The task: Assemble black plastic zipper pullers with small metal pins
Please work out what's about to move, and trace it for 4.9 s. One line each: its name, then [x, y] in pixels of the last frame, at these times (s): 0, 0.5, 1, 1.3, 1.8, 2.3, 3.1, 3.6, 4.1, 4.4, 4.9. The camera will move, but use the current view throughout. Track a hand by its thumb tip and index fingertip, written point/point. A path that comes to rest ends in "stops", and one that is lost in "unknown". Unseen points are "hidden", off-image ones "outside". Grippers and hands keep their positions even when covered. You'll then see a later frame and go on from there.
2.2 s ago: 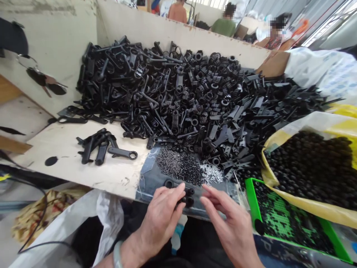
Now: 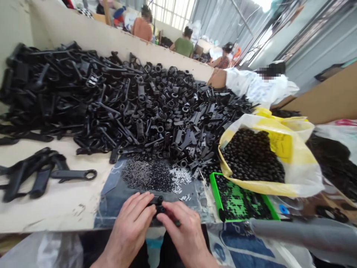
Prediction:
grey electric screwdriver: [307, 234] [289, 211] [246, 203] [232, 197] [240, 198] [203, 192] [198, 192] [189, 192] [190, 205] [204, 195] [208, 197]
left hand: [149, 208]/[156, 208] [150, 206]/[157, 206] [152, 203]/[163, 190] [153, 204]/[163, 190] [148, 205]/[161, 189] [155, 204]/[161, 194] [161, 201]/[164, 202] [160, 201]/[163, 201] [160, 201]/[163, 203] [160, 202]/[164, 195] [151, 204]/[163, 194]
right hand: [161, 210]/[161, 203] [269, 227]/[265, 198] [215, 191]/[216, 194] [209, 186]/[210, 189] [218, 186]/[217, 189] [188, 184]/[185, 187] [185, 187]/[182, 186] [172, 188]/[174, 189] [181, 195]/[184, 192] [191, 188]/[192, 188] [192, 190]/[192, 190]

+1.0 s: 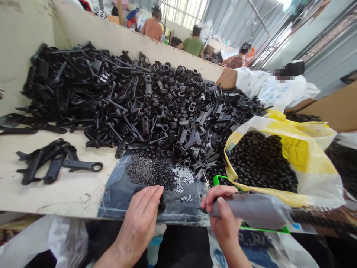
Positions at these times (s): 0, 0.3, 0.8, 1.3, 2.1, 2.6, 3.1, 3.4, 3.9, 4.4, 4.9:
grey electric screwdriver: [248, 208] [233, 201] [239, 201] [197, 191] [193, 191] [187, 191] [181, 202] [198, 195] [203, 197] [177, 216] [183, 202]
black plastic puller with ring end: [158, 198] [158, 197] [156, 198] [156, 199] [158, 197] [158, 197] [160, 197] [157, 197] [152, 196] [147, 195] [147, 195]
black plastic puller with ring end: [160, 208] [159, 207] [158, 207] [159, 209] [160, 209] [159, 209] [160, 209] [159, 208] [158, 207] [156, 217] [159, 212]
left hand: [152, 200]/[164, 188] [153, 201]/[164, 188] [148, 202]/[162, 187] [155, 201]/[161, 192] [161, 199]/[164, 200] [161, 199]/[163, 200] [160, 199]/[163, 201] [160, 200]/[164, 193] [151, 200]/[163, 192] [161, 217]/[163, 206] [162, 210]/[165, 207]
right hand: [216, 194]/[218, 197] [210, 188]/[212, 191] [220, 189]/[218, 192] [188, 183]/[185, 186] [185, 187]/[182, 186] [172, 186]/[174, 187] [180, 194]/[184, 191] [191, 189]/[192, 188] [192, 191]/[193, 190] [193, 204]/[187, 202] [189, 194]/[186, 194]

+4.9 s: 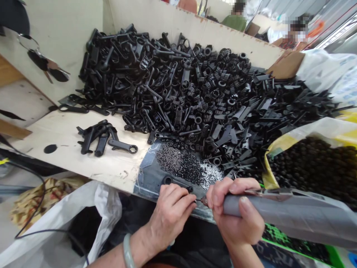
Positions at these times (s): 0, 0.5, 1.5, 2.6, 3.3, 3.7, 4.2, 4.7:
grey electric screwdriver: [290, 214] [293, 224] [275, 219] hidden hidden hidden hidden hidden
black plastic puller with ring end: [123, 146] [123, 146] [123, 146] [123, 146] [123, 146] [123, 146] [123, 146] [184, 209]
black plastic puller with ring end: hidden hidden hidden hidden hidden hidden [102, 146] [142, 143]
left hand: [193, 201]/[196, 199] [194, 199]/[198, 203] [194, 199]/[193, 204] [196, 200]/[191, 199] [67, 254]/[81, 243] [65, 249]/[71, 248] [87, 143]/[110, 141] [136, 149]/[142, 149]
right hand: [245, 196]/[238, 195] [250, 205]/[242, 201] [221, 200]/[220, 199] unknown

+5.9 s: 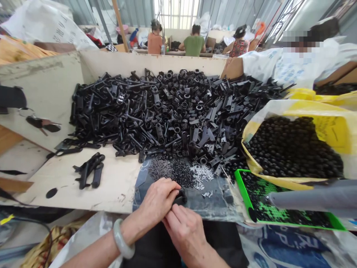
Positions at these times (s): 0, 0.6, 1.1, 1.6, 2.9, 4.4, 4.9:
black plastic puller with ring end: [174, 208] [176, 202] [177, 206] [176, 203] [169, 200] [177, 204] [180, 214]
black plastic puller with ring end: [178, 197] [172, 188] [171, 193] [173, 192] [170, 189] [174, 193] [169, 191]
left hand: [175, 189]/[180, 191] [168, 200]/[176, 196] [166, 203]/[173, 199] [165, 204]/[174, 199] [165, 158]/[163, 159] [177, 204]/[180, 199] [181, 217]/[186, 208]
right hand: [166, 211]/[167, 221] [182, 192]/[178, 186] [183, 192]/[179, 198] [176, 159]/[174, 159] [184, 178]/[183, 176] [188, 196]/[182, 183] [188, 210]/[185, 207]

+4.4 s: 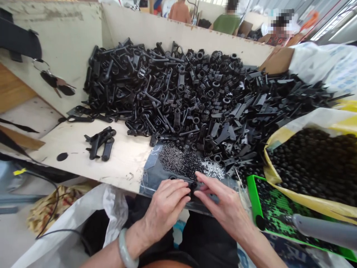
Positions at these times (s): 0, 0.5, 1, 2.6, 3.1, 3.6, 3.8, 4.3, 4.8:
grey electric screwdriver: [329, 232] [329, 232] [329, 232] hidden [311, 212] [282, 198] [279, 197] [300, 204] [264, 187]
black plastic puller with ring end: [189, 196] [194, 207] [189, 196] [189, 192] [194, 196] stops
black plastic puller with ring end: [187, 184] [183, 182] [189, 185] [189, 182] [194, 186] [185, 182] [183, 181] [190, 185] [191, 184]
left hand: [187, 195]/[192, 192] [193, 210]/[201, 203] [182, 193]/[190, 190] [183, 191]/[190, 192] [189, 187]/[199, 181] [185, 189]/[199, 181] [182, 190]/[199, 178] [187, 187]/[197, 181] [190, 186]/[197, 182]
right hand: [200, 190]/[195, 176] [203, 205]/[197, 201] [200, 199]/[194, 195] unknown

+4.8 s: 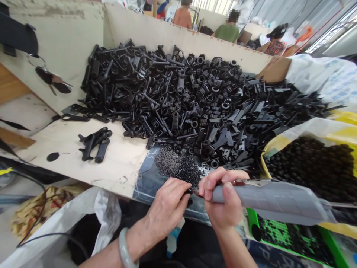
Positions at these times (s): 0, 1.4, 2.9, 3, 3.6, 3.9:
grey electric screwdriver: [265, 199] [263, 200] [247, 195] [313, 207] [287, 215] [291, 216]
left hand: [187, 192]/[194, 189] [192, 192]/[195, 194] [194, 190]/[191, 199] [194, 191]/[194, 195] [193, 190]/[194, 191] [192, 190]/[194, 190]
right hand: [224, 180]/[229, 184] [218, 182]/[223, 184] [200, 179]/[208, 185] [238, 180]/[238, 184] [246, 191]/[248, 200] [248, 191]/[251, 200]

